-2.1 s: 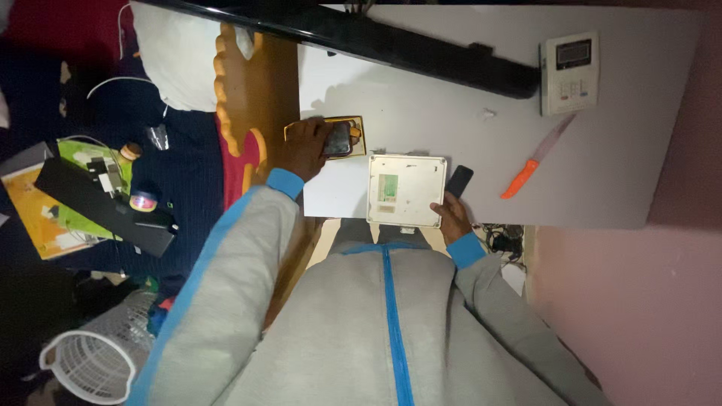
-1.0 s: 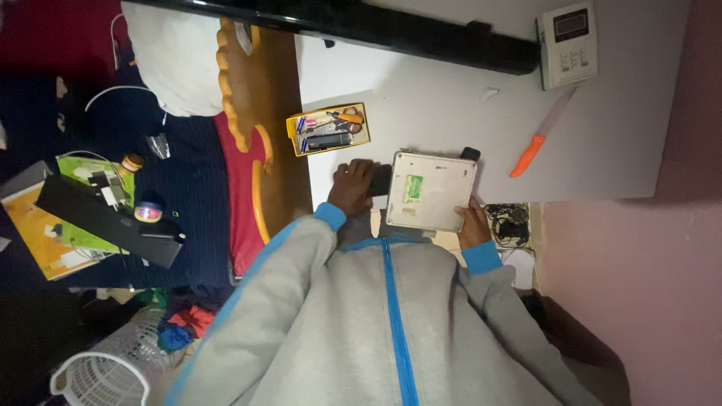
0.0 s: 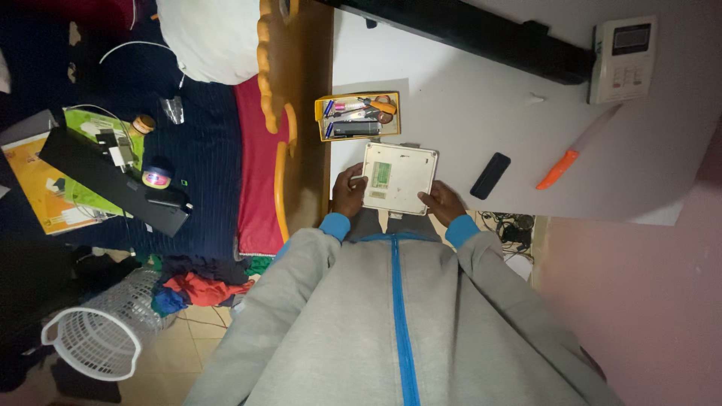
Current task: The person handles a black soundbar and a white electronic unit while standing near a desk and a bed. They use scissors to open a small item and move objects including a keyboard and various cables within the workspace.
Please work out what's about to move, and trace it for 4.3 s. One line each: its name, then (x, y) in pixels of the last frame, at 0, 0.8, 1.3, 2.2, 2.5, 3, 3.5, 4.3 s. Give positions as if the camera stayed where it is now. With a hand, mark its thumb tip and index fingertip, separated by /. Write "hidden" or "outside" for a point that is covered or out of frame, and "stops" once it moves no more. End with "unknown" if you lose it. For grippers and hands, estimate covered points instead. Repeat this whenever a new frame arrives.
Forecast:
orange-handled screwdriver: (379, 106) (379, 106) (413, 111) (416, 143) (411, 139) (403, 132) (394, 125) (464, 168)
orange-handled scissors and black stapler bunch: (361, 123) (361, 123) (373, 113) (346, 92) (343, 82) (321, 72) (315, 67) (379, 109)
left hand: (365, 180)/(362, 166) (353, 130)/(355, 110) (358, 129)/(360, 115) (340, 111)/(344, 113) (342, 102)/(345, 101) (326, 93)/(330, 86) (321, 90)/(327, 85) (359, 113)/(371, 101)
right hand: (421, 194)/(421, 187) (391, 129)/(397, 122) (420, 131)/(426, 124) (413, 153)/(415, 152) (377, 143)/(374, 136) (366, 114)/(366, 121) (393, 111)/(386, 119) (457, 174)/(445, 172)

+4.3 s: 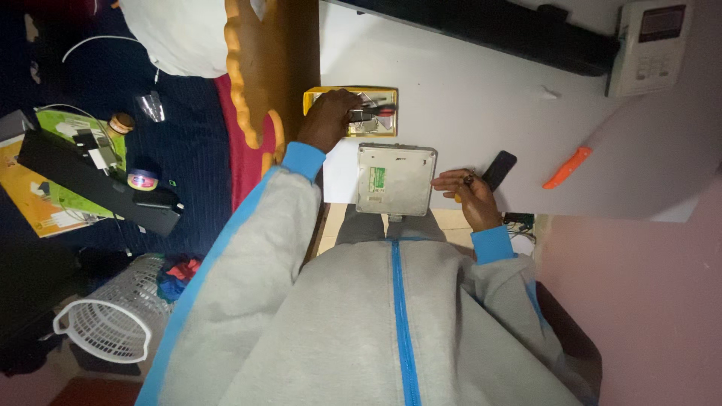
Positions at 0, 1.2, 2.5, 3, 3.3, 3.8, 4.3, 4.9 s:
white square electronic unit: (395, 179) (390, 189) (387, 151) stops
orange-handled screwdriver: (465, 180) (414, 158) (439, 229) (456, 231) (467, 233) (485, 236) (470, 234) (472, 215)
white keypad meter with display: (651, 47) (651, 47) (651, 47) (651, 47) (651, 47) (651, 47) (651, 47) (695, 26)
left hand: (349, 115)/(362, 101) (369, 164)/(357, 127) (349, 200)/(330, 175) (370, 226)/(375, 220) (390, 270)/(394, 263) (417, 309)/(421, 284) (460, 220)/(465, 212) (462, 201)/(463, 196)
right hand: (458, 178)/(444, 175) (407, 163)/(398, 142) (432, 225)/(427, 216) (481, 189)/(483, 175) (495, 157)/(493, 138) (496, 220)/(476, 213) (580, 124)/(625, 98) (646, 79)/(718, 36)

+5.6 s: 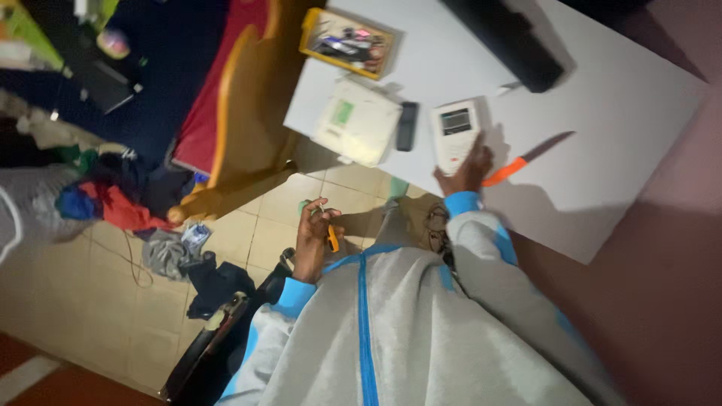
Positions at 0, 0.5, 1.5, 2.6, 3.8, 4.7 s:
orange-handled screwdriver: (332, 235) (233, 267) (109, 150) (134, 101) (163, 94) (169, 92)
white keypad meter with display: (457, 135) (417, 133) stops
black keyboard: (79, 51) (79, 51) (79, 51) (79, 51) (114, 57) (87, 52)
black computer mouse: (78, 83) (78, 83) (78, 83) (78, 83) (78, 83) (110, 107)
left hand: (326, 215)/(325, 200) (230, 240)/(241, 231) (77, 141)/(92, 138) (168, 128)/(171, 131) (147, 97)/(103, 60) (133, 120)/(114, 97)
right hand: (437, 171)/(485, 134) (323, 221)/(322, 211) (117, 162)/(124, 152) (121, 98)/(137, 96) (152, 91)/(159, 97) (161, 87)/(168, 88)

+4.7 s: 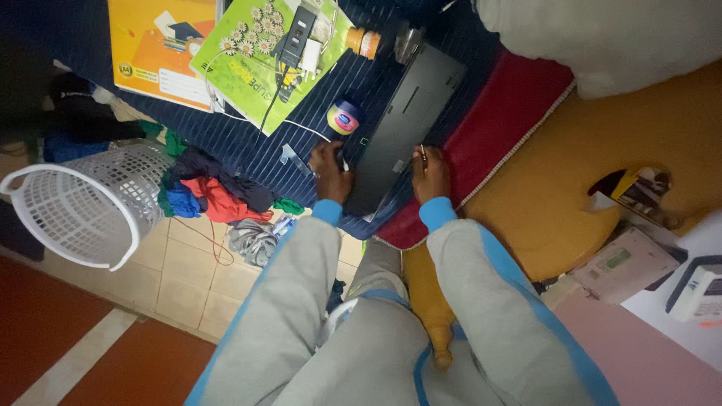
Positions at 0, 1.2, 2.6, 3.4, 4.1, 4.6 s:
orange-handled screwdriver: (424, 159) (426, 174) stops
black computer mouse: (336, 160) hidden (319, 161) stops
left hand: (345, 170)/(333, 143) (311, 49)/(312, 29) (307, 40)/(301, 32) (299, 21)/(305, 37) (328, 38)/(317, 36) (322, 10)/(321, 7)

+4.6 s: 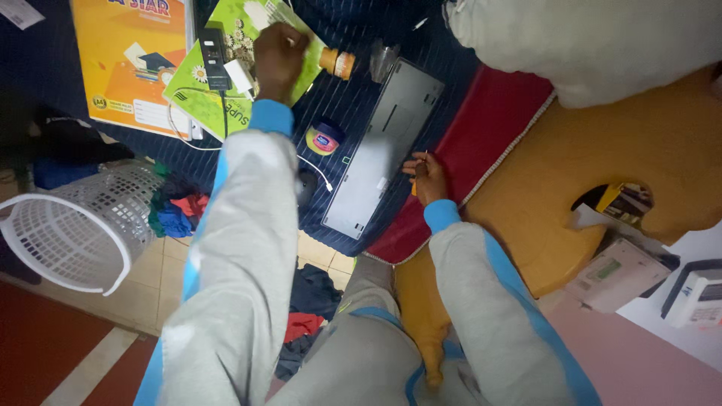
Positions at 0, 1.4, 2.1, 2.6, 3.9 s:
orange-handled screwdriver: (415, 182) (414, 179) (547, 264) (610, 305) (404, 146)
left hand: (297, 35)/(296, 33) (302, 79)/(298, 78) (515, 209)/(534, 213) (597, 109)/(594, 108) (377, 228)/(339, 172)
right hand: (420, 162)/(413, 155) (417, 158)/(409, 153) (548, 259)/(523, 259) (610, 299)/(584, 298) (405, 178)/(407, 157)

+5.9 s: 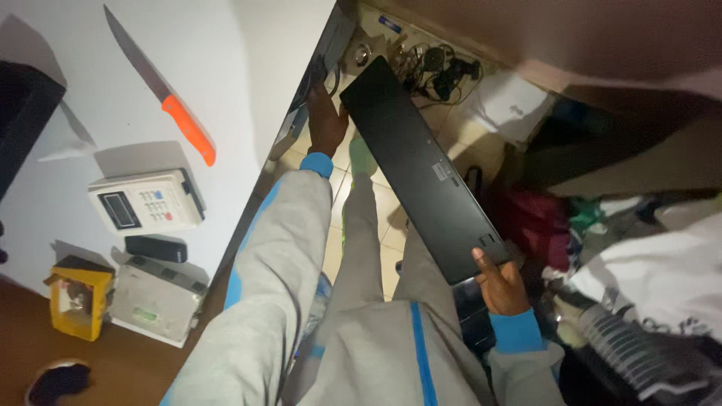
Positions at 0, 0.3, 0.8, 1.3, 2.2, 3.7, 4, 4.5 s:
black keyboard: (424, 169) (440, 142) (394, 98) (372, 112) (360, 134) (339, 132) stops
left hand: (346, 101)/(318, 75) (382, 104)/(354, 82) (400, 134)/(396, 120) (368, 141)/(368, 134) (338, 165)/(347, 164) (348, 282)/(354, 266) (342, 328)/(346, 309) (304, 389)/(307, 370)
right hand: (478, 253)/(479, 256) (511, 215)/(508, 210) (459, 143)/(459, 148) (405, 129)/(393, 125) (422, 92)/(409, 88) (442, 225)/(430, 213) (423, 244)/(414, 230) (390, 320)/(389, 298)

